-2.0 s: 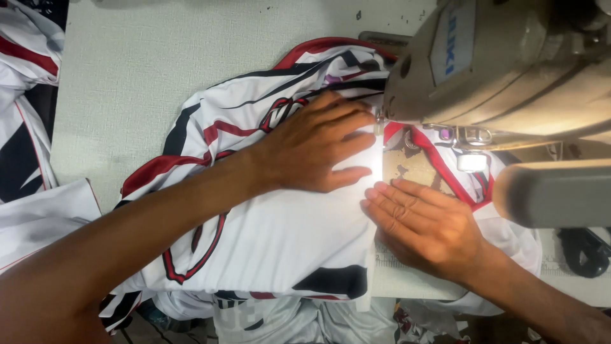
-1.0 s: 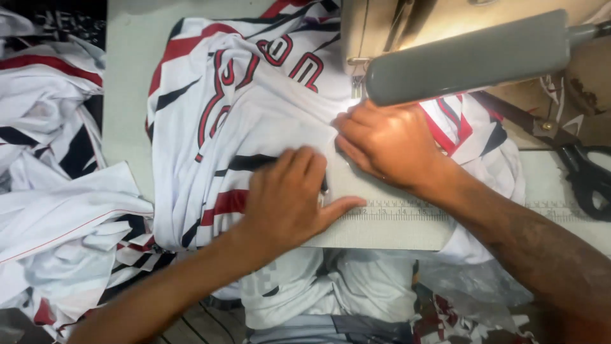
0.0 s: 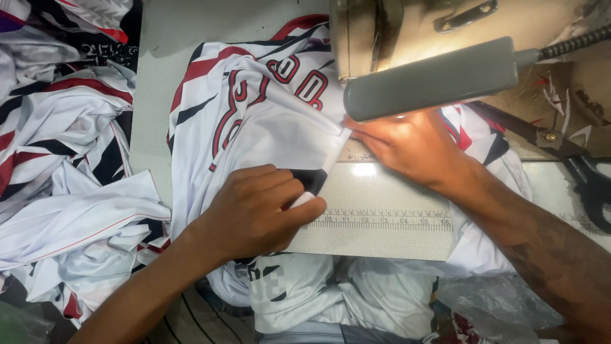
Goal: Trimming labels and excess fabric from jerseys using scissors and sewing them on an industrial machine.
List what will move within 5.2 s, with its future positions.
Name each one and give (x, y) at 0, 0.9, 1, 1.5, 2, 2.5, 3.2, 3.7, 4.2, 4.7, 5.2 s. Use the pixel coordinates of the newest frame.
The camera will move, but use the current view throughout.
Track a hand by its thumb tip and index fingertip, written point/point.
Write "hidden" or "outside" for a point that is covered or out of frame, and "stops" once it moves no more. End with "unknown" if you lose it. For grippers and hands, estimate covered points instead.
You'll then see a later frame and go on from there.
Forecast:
white jersey with red and black trim, number 8: (277, 134) (265, 136) (263, 135) (259, 136) (263, 138) (264, 139) (256, 134) (260, 125) (260, 128) (263, 133) (259, 136)
left hand: (300, 196)/(323, 207) (309, 210)/(319, 219) (312, 211)/(320, 220) (342, 174)/(349, 183) (348, 167)/(339, 152) (346, 146)/(336, 133) (341, 170)/(343, 126) (333, 145)/(336, 144) (330, 164)/(342, 158) (343, 168)/(337, 149) (344, 170)/(337, 157)
right hand: (353, 131)/(348, 128) (343, 156)/(333, 149) (337, 164)/(326, 156) (351, 218)/(341, 204) (358, 222)/(345, 204) (356, 198)/(345, 183) (352, 151)/(347, 142) (349, 151)/(342, 132) (346, 164)/(346, 160) (356, 183)/(349, 174) (358, 187)/(349, 177)

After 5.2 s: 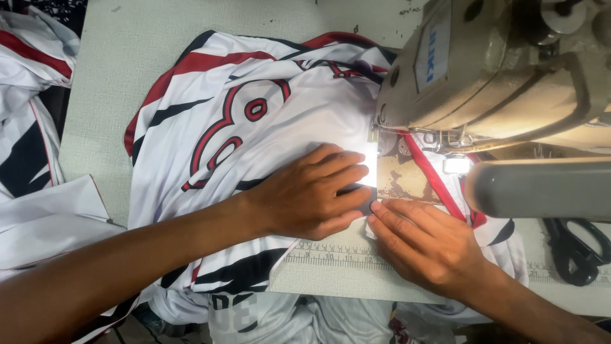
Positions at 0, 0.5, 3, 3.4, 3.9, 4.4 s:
white jersey with red and black trim, number 8: (263, 158) (255, 153) (257, 151) (243, 148) (318, 193) (263, 212)
left hand: (360, 210)/(355, 196) (359, 180)/(354, 163) (335, 53)/(322, 26) (267, 199)/(246, 165) (357, 282)/(357, 244) (253, 202)/(229, 175)
right hand: (377, 233)/(371, 222) (371, 203)/(371, 187) (425, 336)/(446, 289) (440, 156)/(431, 135) (421, 149)/(423, 129) (436, 141)/(436, 151)

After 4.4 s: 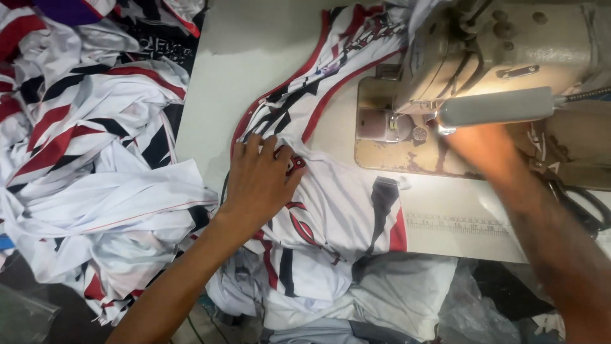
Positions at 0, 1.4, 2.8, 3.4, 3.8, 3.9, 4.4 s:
white jersey with red and black trim, number 8: (310, 182) (319, 163) (303, 178) (321, 170) (307, 170) (303, 160) (304, 232)
left hand: (305, 169)/(287, 153) (378, 159)/(383, 150) (275, 94)/(271, 76) (412, 58)/(423, 20) (355, 66)/(354, 56) (329, 101)/(328, 89) (237, 278)/(237, 266)
right hand: (439, 125)/(440, 133) (424, 143)/(450, 163) (394, 161)/(391, 152) (400, 161)/(406, 164) (398, 165)/(415, 180) (391, 175)/(393, 189) (392, 329)/(394, 309)

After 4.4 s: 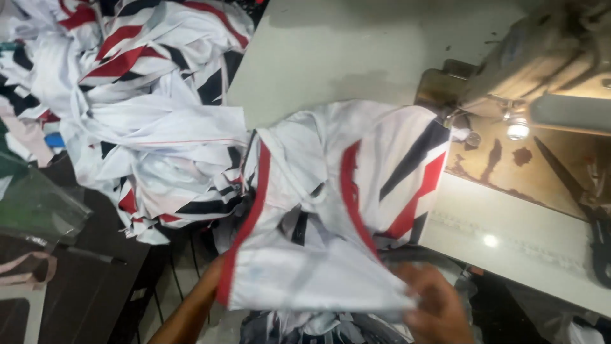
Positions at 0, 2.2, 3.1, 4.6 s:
white jersey with red and black trim, number 8: (329, 205) (343, 171) (361, 173) (352, 162)
left hand: (249, 234)/(250, 224) (297, 62)/(327, 37) (439, 52)/(443, 44) (455, 105)/(451, 108)
right hand: (406, 312)/(411, 295) (436, 219)/(451, 222) (422, 283)/(406, 270) (397, 265)/(395, 259)

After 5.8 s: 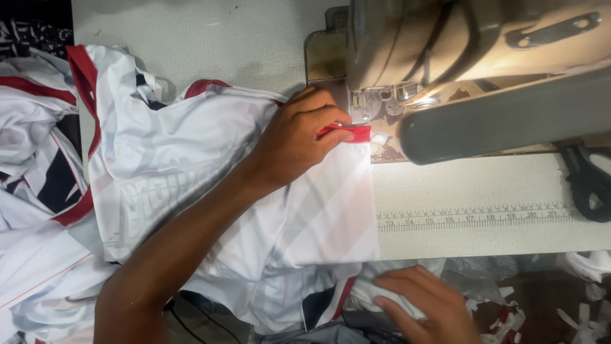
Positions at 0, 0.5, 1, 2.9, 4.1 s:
white jersey with red and black trim, number 8: (239, 191) (230, 173) (226, 171) (218, 170) (232, 186)
left hand: (351, 132)/(344, 128) (354, 126)/(334, 127) (351, 123)/(338, 126) (348, 144)/(342, 157) (366, 267)/(358, 263)
right hand: (375, 305)/(371, 281) (377, 156)/(365, 140) (375, 154)/(360, 134) (514, 222)/(507, 192) (385, 278)/(380, 260)

